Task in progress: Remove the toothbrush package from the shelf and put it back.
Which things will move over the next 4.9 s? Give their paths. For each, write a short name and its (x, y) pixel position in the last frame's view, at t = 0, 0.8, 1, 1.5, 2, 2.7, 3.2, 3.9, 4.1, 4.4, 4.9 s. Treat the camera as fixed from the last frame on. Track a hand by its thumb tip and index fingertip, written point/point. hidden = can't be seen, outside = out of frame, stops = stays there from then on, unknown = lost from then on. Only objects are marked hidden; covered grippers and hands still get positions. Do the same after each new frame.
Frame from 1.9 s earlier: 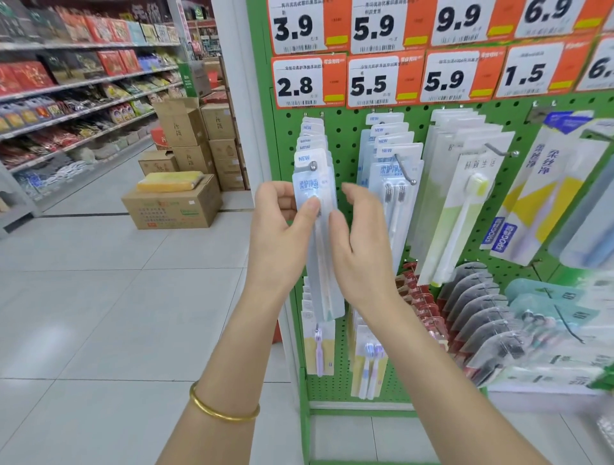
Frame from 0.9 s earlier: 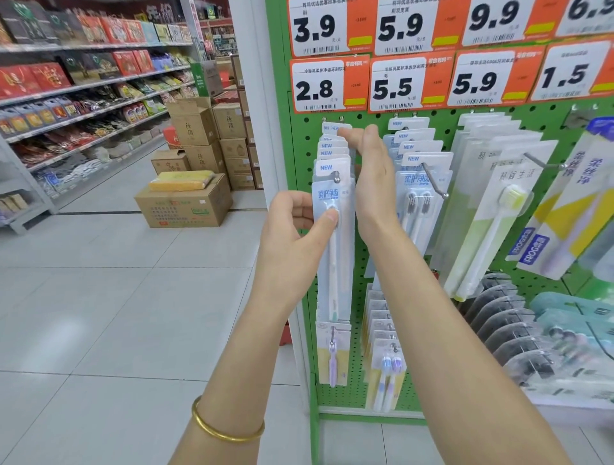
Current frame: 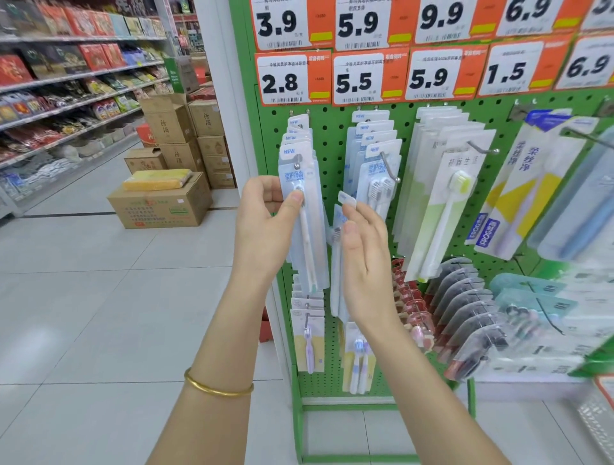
single toothbrush pack, light blue: (339, 259) (385, 355) (389, 357) (407, 368) (464, 340) (432, 355) (392, 358) (319, 245) (314, 241) (309, 235) (304, 232)
left hand: (296, 188)/(290, 180) (391, 296)/(387, 302) (390, 296)/(388, 303) (417, 314)/(406, 304) (459, 431)/(436, 341) (435, 360)/(435, 360) (384, 280)/(393, 280) (305, 204)/(301, 194) (303, 201)/(300, 195) (304, 200)/(297, 191) (296, 198)/(291, 189)
right hand: (348, 226)/(340, 203) (419, 286)/(395, 278) (426, 316)/(413, 308) (421, 334)/(418, 337) (489, 327)/(484, 329) (445, 337)/(447, 339) (403, 353)/(391, 344) (292, 248)/(330, 233) (285, 242)/(326, 234) (296, 228)/(317, 221) (327, 130)/(308, 128)

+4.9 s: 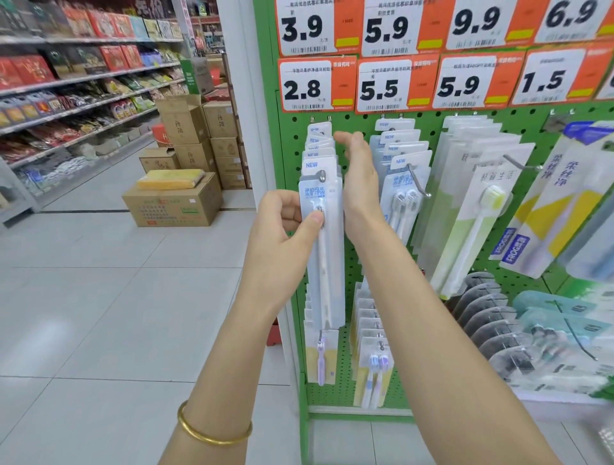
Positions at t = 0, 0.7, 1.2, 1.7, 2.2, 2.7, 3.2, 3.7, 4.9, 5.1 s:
single toothbrush pack, light blue: (324, 244) (315, 245) (315, 243) (318, 241) (321, 234) (323, 228) (331, 238) stops
single toothbrush pack, light blue: hidden (340, 201) (344, 225) (359, 268) (397, 295) (379, 323) (399, 389) (418, 426) (446, 383) (427, 397)
left hand: (318, 210)/(314, 201) (317, 208)/(309, 197) (313, 207)/(309, 193) (313, 204)/(308, 194) (313, 197)/(309, 184) (316, 196)/(304, 180) (394, 297)/(388, 287) (404, 322)/(403, 313) (433, 420)/(422, 407) (433, 377)/(422, 381)
right hand: (351, 139)/(329, 136) (347, 135)/(318, 140) (352, 194)/(331, 187) (366, 247)/(366, 224) (414, 267)/(397, 239) (407, 268)/(384, 248) (416, 313)/(410, 291) (419, 357)/(419, 377) (453, 362)/(455, 355) (434, 366)/(433, 365)

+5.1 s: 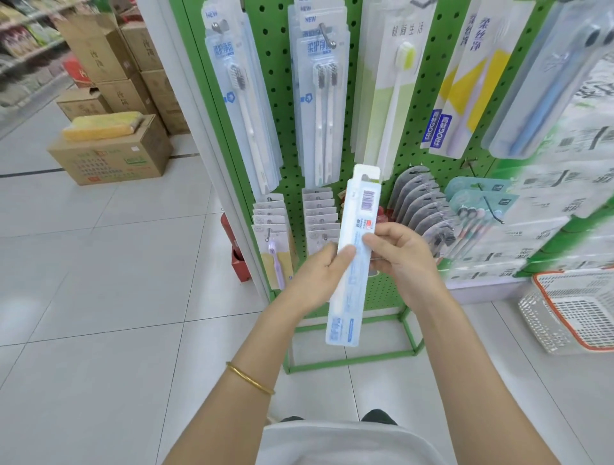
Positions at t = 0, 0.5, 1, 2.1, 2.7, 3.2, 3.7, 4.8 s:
single toothbrush pack, light blue: (354, 257) (321, 257) (277, 158) (245, 121) (247, 120) (241, 116) stops
twin toothbrush pack, light blue: (323, 107) (323, 107) (323, 107) (323, 107) (323, 107) (323, 107) (323, 107) (320, 128)
left hand: (359, 241)/(357, 254) (309, 177)/(319, 175) (225, 94)/(244, 90) (234, 97)/(218, 79) (234, 109)/(219, 90) (230, 113)/(211, 86) (298, 133)/(297, 108) (294, 136)/(297, 111)
right hand: (364, 236)/(362, 235) (325, 246)/(320, 240) (257, 160)/(274, 143) (234, 108)/(255, 114) (238, 117)/(264, 124) (262, 141)/(282, 128) (308, 126)/(357, 91) (337, 134)/(336, 143)

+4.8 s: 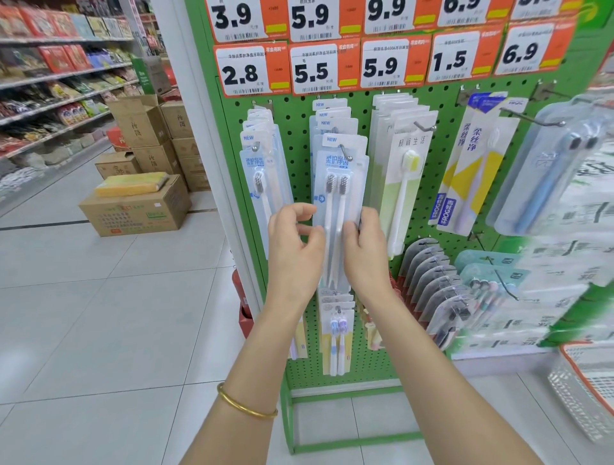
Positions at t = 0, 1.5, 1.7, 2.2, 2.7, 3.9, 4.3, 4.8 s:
twin toothbrush pack, light blue: (337, 216) (349, 227) (349, 231) (366, 241) (388, 319) (416, 309) (412, 313) (397, 319)
left hand: (314, 225)/(317, 205) (321, 227)/(323, 206) (323, 226)/(325, 206) (332, 224)/(330, 210) (387, 277)/(375, 264) (400, 394)/(394, 308) (395, 351)/(402, 312) (398, 290)/(400, 298)
right hand: (352, 220)/(351, 229) (365, 228)/(364, 238) (364, 234)/(362, 243) (382, 245)/(379, 254) (392, 296)/(389, 301) (429, 297)/(416, 300) (418, 303)/(431, 296) (407, 302)/(407, 289)

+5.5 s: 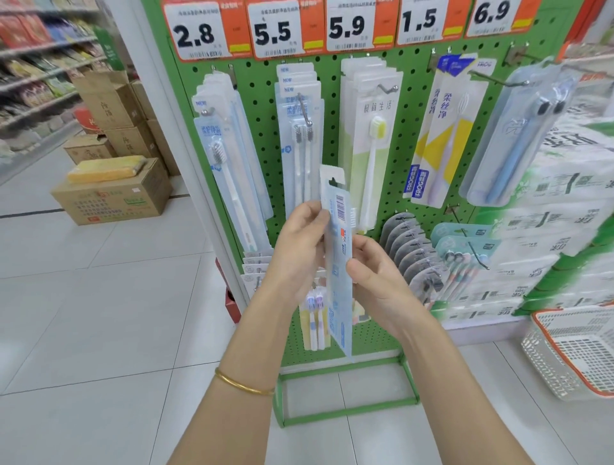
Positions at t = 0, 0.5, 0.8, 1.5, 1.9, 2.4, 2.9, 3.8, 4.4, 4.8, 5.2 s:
twin toothbrush pack, light blue: (338, 259) (331, 196) (318, 192) (310, 176) (309, 173) (312, 176) (316, 175) (313, 178) (306, 182) stops
twin toothbrush pack, light blue: hidden hidden hidden hidden hidden hidden (335, 160) (347, 182) (349, 241) (347, 278) (355, 305)
left hand: (326, 211)/(337, 212) (292, 155)/(311, 157) (299, 157)/(306, 173) (296, 154)/(298, 143) (298, 144)/(290, 123) (294, 131)/(274, 104) (300, 136)/(273, 106) (298, 132)/(272, 100) (336, 191)/(311, 162) (350, 223)/(334, 204) (348, 230)/(346, 238)
right hand: (342, 263)/(331, 244) (299, 211)/(342, 182) (289, 203)/(334, 185) (305, 194)/(338, 163) (338, 68)/(310, 48) (315, 77)/(303, 76) (325, 74)/(312, 72) (370, 115)/(369, 107) (365, 173)/(381, 171) (365, 199)/(386, 195) (370, 248)/(366, 275)

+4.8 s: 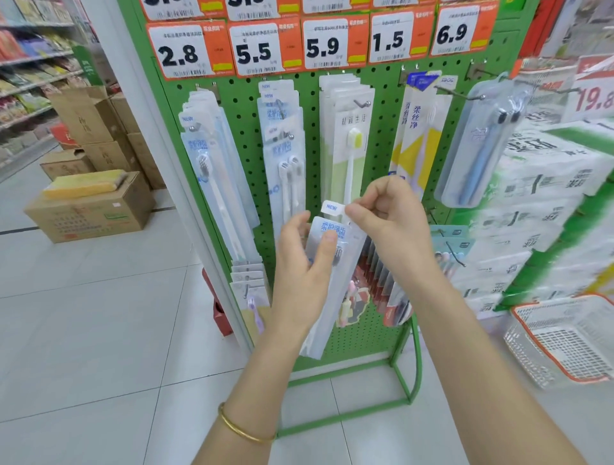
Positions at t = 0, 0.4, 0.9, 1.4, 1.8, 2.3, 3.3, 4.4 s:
twin toothbrush pack, light blue: (333, 280) (342, 307) (350, 322) (364, 314) (368, 307) (346, 297) (308, 229) (300, 201)
left hand: (333, 228)/(317, 212) (332, 235)/(331, 243) (350, 286)/(326, 258) (384, 354)/(357, 282) (388, 376)/(355, 282) (345, 335)/(350, 305) (300, 206)/(308, 208) (256, 194)/(267, 165)
right hand: (346, 205)/(365, 201) (353, 252)/(351, 277) (361, 261)/(355, 282) (388, 262)/(377, 273) (382, 255)/(367, 263) (359, 275)/(371, 269) (308, 230)/(318, 195) (277, 198)/(322, 166)

